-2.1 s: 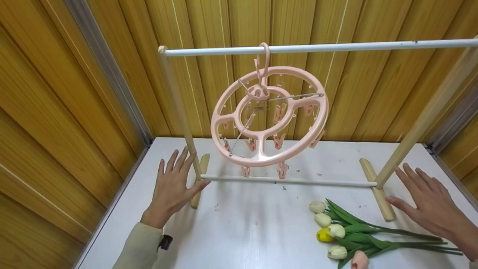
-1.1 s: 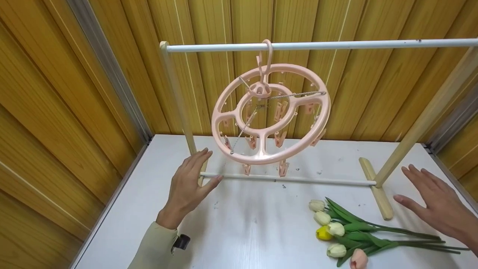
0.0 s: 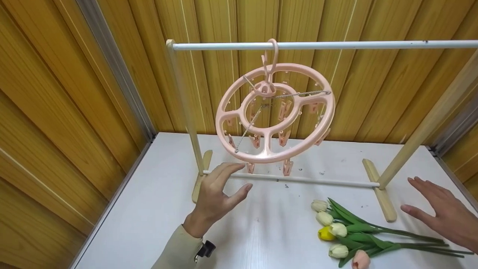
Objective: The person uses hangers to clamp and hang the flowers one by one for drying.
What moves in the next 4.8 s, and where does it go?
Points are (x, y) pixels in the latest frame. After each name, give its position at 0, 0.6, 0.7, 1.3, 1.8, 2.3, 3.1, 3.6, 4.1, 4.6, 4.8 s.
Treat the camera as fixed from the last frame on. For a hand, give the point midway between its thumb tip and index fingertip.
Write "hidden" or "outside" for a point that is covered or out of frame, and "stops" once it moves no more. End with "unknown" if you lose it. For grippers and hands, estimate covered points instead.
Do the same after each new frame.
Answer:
pink tulip: (391, 247) (391, 247) (391, 247) (391, 247) (391, 247) (391, 247) (392, 249) (393, 244) (396, 233) (402, 223) (398, 214)
left hand: (252, 176) (276, 177) (279, 176) (284, 173) (293, 170) (297, 170) (295, 175) (292, 173) stops
right hand: (410, 194) (408, 211) (407, 214) (405, 225) (407, 236) (410, 248) (410, 252) (409, 247) (415, 236) (422, 226) (418, 217)

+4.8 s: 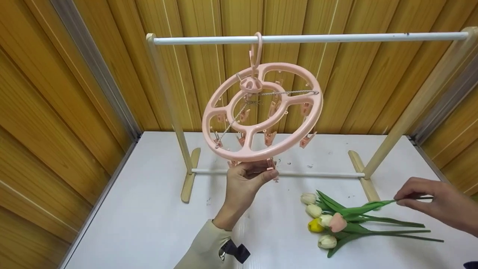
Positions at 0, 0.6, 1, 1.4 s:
pink tulip: (383, 203) (352, 185) (341, 183) (333, 180)
right hand: (402, 204) (369, 187) (355, 186) (344, 184)

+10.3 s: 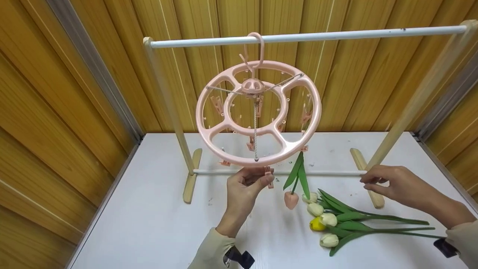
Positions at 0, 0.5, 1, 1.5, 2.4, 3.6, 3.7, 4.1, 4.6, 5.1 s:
white tulip: (361, 216) (361, 216) (361, 216) (361, 217) (363, 209) (364, 194) (363, 192) (357, 190) (341, 194) (322, 199)
right hand: (368, 190) (378, 198) (379, 214) (383, 223) (384, 213) (388, 196) (387, 194) (379, 192) (363, 196) (342, 199)

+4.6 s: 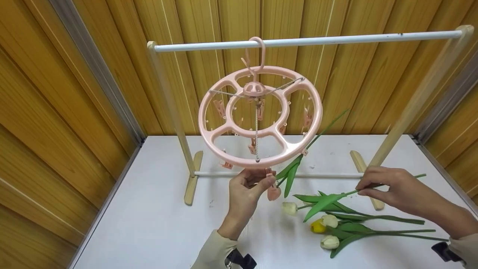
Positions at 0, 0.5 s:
white tulip: (342, 195) (323, 200)
right hand: (363, 197) (343, 200)

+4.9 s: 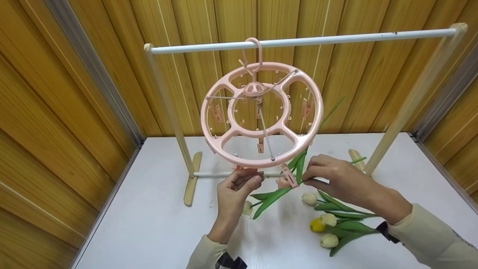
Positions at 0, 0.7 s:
white tulip: (290, 188) (299, 185)
left hand: (262, 177) (236, 175)

